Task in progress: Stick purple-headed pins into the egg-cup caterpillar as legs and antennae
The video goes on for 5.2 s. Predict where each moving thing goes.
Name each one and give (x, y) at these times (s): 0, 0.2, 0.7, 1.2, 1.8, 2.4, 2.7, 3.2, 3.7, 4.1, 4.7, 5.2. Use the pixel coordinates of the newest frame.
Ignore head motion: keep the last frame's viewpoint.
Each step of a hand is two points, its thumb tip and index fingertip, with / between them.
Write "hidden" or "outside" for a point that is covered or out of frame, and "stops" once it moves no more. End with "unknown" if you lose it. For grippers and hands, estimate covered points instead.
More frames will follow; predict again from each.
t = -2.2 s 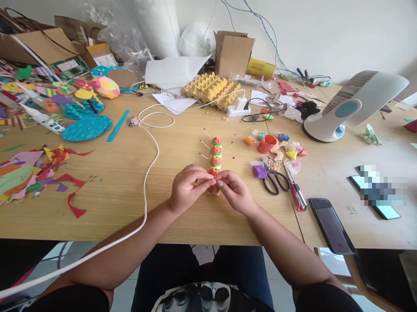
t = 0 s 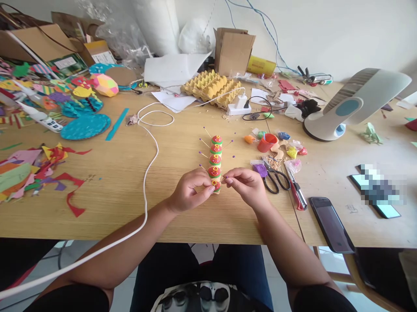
purple-headed pin: (222, 182) (222, 182) (223, 182) (220, 177) (223, 177) (233, 169) (230, 169) (226, 170) stops
left hand: (214, 186)/(212, 194) (214, 187)/(212, 194) (214, 187)/(209, 193) (211, 183)/(208, 190) (213, 183)/(211, 189) (200, 167)/(196, 156) (205, 174)/(202, 157) (209, 177)/(206, 161) (210, 177)/(207, 162) stops
right hand: (226, 180)/(225, 178) (226, 182)/(225, 179) (226, 182)/(229, 183) (232, 173)/(224, 176) (225, 181)/(225, 178) (235, 163)/(235, 166) (231, 165)/(231, 168) (227, 167)/(228, 170) (226, 168)/(227, 171) stops

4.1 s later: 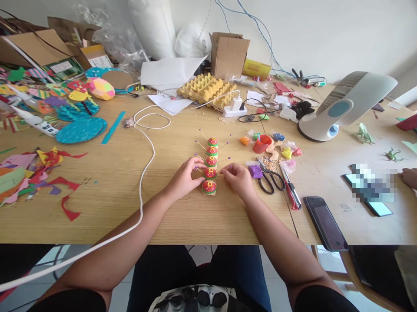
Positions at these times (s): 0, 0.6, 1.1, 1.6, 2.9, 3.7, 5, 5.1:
purple-headed pin: (220, 172) (219, 173) (219, 172) (220, 172) (218, 173) (219, 172) (219, 156) (219, 156)
right hand: (221, 170)/(223, 173) (220, 171)/(221, 173) (220, 172)/(222, 174) (220, 171)/(222, 174) (219, 172)/(223, 175) (218, 172)/(222, 176) (233, 165)/(238, 158) (231, 168)/(235, 163)

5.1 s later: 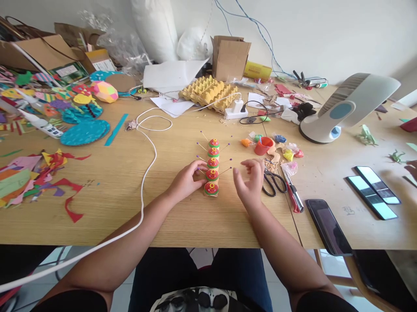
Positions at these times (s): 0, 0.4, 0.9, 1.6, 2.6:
red and green egg-cup caterpillar: (213, 166) (213, 165) (211, 159) (211, 155) (210, 153)
left hand: (208, 180)/(207, 166) (190, 175)/(192, 160) (191, 171)/(190, 161) (205, 181)/(201, 182) (209, 182)/(201, 184)
right hand: (232, 170)/(236, 165) (210, 198)/(213, 181) (210, 186)/(214, 175) (214, 185)/(221, 185) (223, 178)/(220, 175)

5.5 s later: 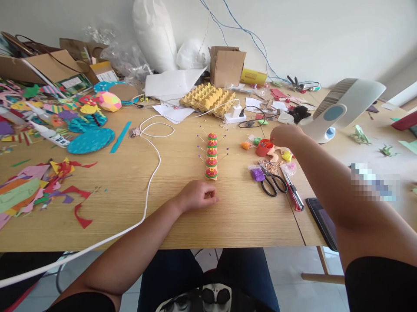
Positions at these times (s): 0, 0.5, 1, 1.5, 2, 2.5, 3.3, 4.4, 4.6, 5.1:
left hand: (218, 199)/(210, 199) (218, 200)/(211, 199) (212, 180)/(218, 191) (217, 188)/(212, 194) (217, 188)/(214, 195) (216, 187)/(211, 193) (214, 182)/(212, 187) (216, 186)/(214, 192) (216, 185)/(216, 191) (215, 184)/(212, 190)

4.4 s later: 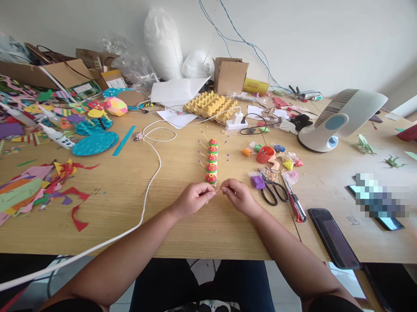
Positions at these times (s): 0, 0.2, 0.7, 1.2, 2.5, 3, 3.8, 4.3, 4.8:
plain wooden toothpick: (218, 190) (218, 190) (218, 188) (218, 189) (220, 189) (218, 195) (221, 201) (221, 201) hidden
small bag of purple clay: (257, 182) (257, 182) (257, 182) (257, 182) (257, 182) (257, 182) (251, 177) (232, 180) (222, 192)
right hand: (222, 188)/(222, 192) (223, 188)/(222, 192) (223, 188)/(220, 187) (224, 189)/(222, 191) (224, 185)/(225, 189) (219, 196)/(219, 197) (250, 177)/(250, 165) (227, 185)/(225, 169) (214, 202)/(213, 181)

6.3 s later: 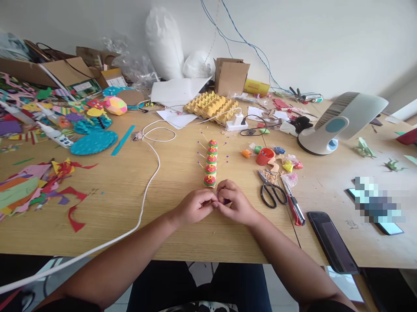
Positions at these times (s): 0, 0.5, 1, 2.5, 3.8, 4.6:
small bag of purple clay: (220, 202) (218, 196) (217, 192) (221, 196) (221, 204) (223, 193)
left hand: (218, 204)/(218, 207) (209, 197)/(207, 200) (209, 195)/(215, 198) (214, 194)/(215, 187) (211, 194)/(213, 195) (213, 193)/(208, 181)
right hand: (214, 204)/(223, 206) (218, 200)/(218, 203) (216, 198)/(213, 198) (216, 199)/(215, 195) (219, 199)/(217, 203) (218, 195)/(216, 195)

